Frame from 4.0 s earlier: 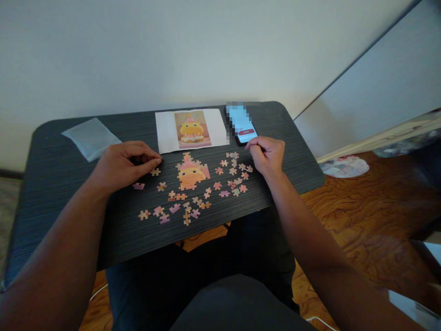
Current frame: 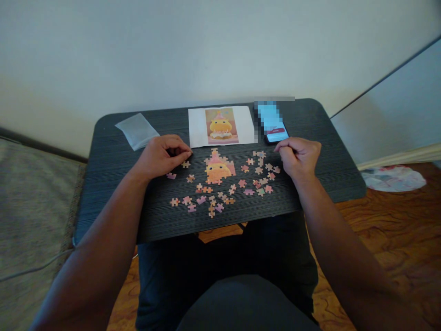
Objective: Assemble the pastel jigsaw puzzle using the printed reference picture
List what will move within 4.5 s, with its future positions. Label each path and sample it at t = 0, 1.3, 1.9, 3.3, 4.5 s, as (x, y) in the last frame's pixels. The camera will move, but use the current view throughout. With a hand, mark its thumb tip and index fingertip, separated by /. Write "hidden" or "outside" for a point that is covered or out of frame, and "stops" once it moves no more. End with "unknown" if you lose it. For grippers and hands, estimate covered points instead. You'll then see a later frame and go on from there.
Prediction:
tan-orange puzzle piece: (186, 165) (186, 165) (186, 165) (186, 165) (203, 164)
left hand: (192, 154)/(191, 156) (191, 154)/(191, 155) (192, 154)/(191, 155) (193, 152)/(192, 155) (204, 165)/(203, 165)
right hand: (284, 148)/(275, 152) (283, 148)/(274, 153) (283, 148)/(274, 153) (247, 172)/(248, 169) (226, 147)/(223, 147)

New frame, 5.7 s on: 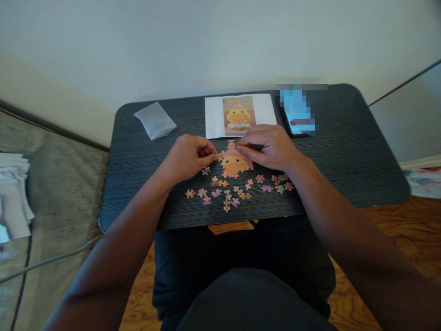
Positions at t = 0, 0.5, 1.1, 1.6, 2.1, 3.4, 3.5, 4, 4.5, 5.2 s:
right hand: (240, 149)/(238, 153) (240, 149)/(239, 153) (239, 152)/(238, 156) (236, 162)/(232, 160) stops

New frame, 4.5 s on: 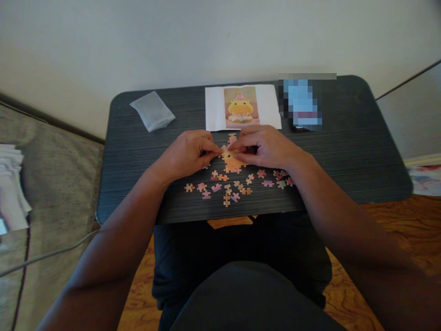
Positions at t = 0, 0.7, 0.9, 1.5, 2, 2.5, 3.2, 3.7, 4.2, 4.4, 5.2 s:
tan-orange puzzle piece: (222, 153) (222, 152) (223, 153) (221, 153) (219, 153) (213, 157) (210, 158) stops
salmon-pink puzzle piece: hidden hidden hidden hidden hidden (261, 173) (230, 151) (228, 154) (214, 152) (204, 147) (197, 147)
left hand: (217, 154)/(224, 156) (217, 155)/(221, 155) (217, 154)/(221, 155) (217, 155)/(219, 154) (216, 155)/(217, 155) (209, 157)/(210, 157) (218, 153)/(221, 154) (225, 157)/(227, 160) (215, 156)/(212, 158) (203, 149)/(202, 150) (199, 151)/(189, 155)
right hand: (237, 157)/(230, 155) (237, 157)/(230, 155) (237, 157)/(230, 155) (237, 157)/(230, 155) (248, 154)/(249, 155) (263, 177)/(262, 175) (231, 154)/(232, 152) (229, 157)/(228, 155) (273, 145)/(272, 143) (287, 160)/(286, 158) (274, 179)/(279, 179)

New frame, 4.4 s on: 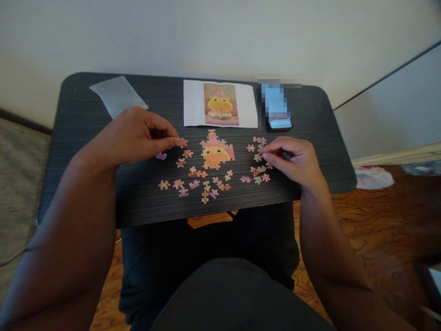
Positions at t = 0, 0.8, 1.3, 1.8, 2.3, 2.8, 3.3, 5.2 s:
salmon-pink puzzle piece: (181, 143) (174, 142) hidden hidden hidden hidden hidden (172, 143)
pink and orange puzzle piece: (255, 171) (253, 173) (216, 156) (207, 151) (200, 148) (200, 151) (199, 151) (176, 138)
left hand: (181, 145)/(180, 146) (176, 146)/(165, 150) (207, 162)/(210, 160) (206, 155)/(207, 155) (195, 150)/(198, 151) (195, 153)/(196, 155) (196, 153)/(195, 154) (175, 140)/(171, 136)
right hand: (262, 157)/(262, 156) (251, 176)/(256, 175) (216, 158)/(222, 154) (205, 154)/(215, 150) (228, 150)/(226, 151) (218, 151)/(208, 152) (217, 154)/(208, 155) (276, 149)/(270, 147)

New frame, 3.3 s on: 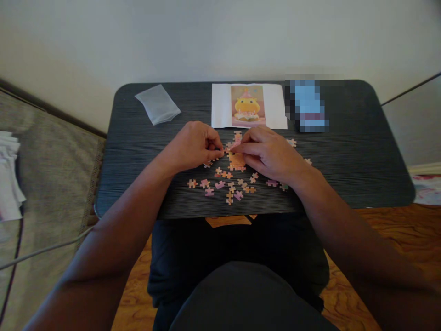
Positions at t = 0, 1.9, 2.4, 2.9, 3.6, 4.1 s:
pink and orange puzzle piece: (225, 152) (204, 139) (187, 141) (186, 145) (185, 152) hidden
pale peach puzzle piece: (300, 168) (300, 168) (300, 168) (300, 168) (300, 158) (243, 153)
left hand: (221, 153)/(221, 155) (203, 141)/(199, 137) (182, 138)/(179, 135) unknown
right hand: (242, 155)/(233, 156) (309, 152)/(302, 149) (303, 173)/(305, 168) (301, 172)/(301, 169) (300, 160)/(300, 155) (244, 155)/(251, 154)

